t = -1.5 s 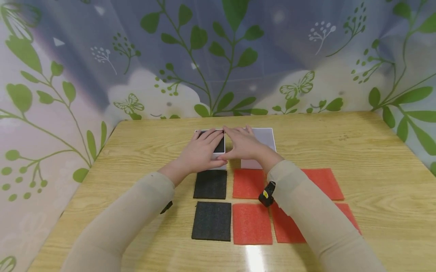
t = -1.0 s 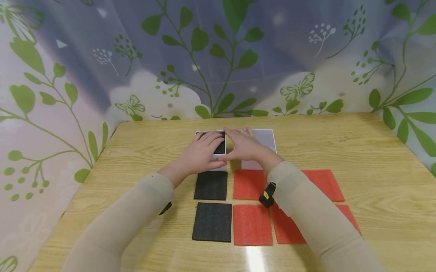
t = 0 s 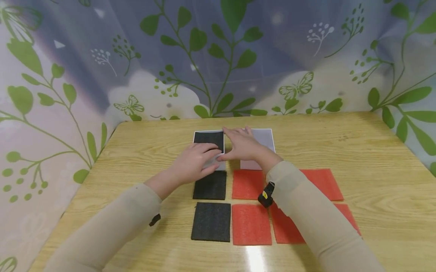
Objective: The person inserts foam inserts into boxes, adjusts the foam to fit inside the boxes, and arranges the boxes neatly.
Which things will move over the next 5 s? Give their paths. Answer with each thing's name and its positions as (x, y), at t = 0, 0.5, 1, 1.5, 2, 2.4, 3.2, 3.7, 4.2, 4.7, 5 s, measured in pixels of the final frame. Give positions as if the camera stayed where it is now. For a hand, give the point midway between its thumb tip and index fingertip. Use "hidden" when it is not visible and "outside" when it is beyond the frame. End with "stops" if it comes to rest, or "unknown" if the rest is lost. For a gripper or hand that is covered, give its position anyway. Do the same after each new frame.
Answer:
left hand: (220, 158) (202, 157) (200, 156) (203, 151) (207, 149) (209, 150) unknown

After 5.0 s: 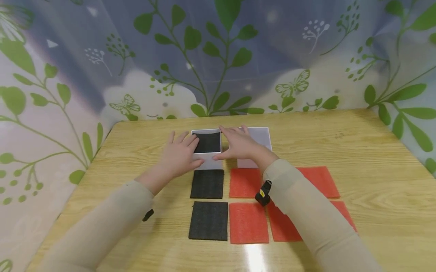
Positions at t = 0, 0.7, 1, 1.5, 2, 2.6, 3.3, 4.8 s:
left hand: (203, 150) (199, 155) (198, 157) (212, 156) (215, 156) (220, 157) (224, 152) (217, 155)

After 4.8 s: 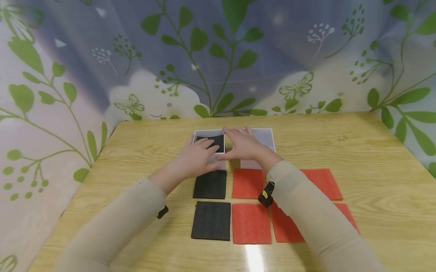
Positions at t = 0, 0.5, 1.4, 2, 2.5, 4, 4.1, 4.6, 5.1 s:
left hand: (221, 156) (214, 171) (222, 209) (223, 220) (223, 221) (222, 217) (221, 217) (221, 221) (220, 221)

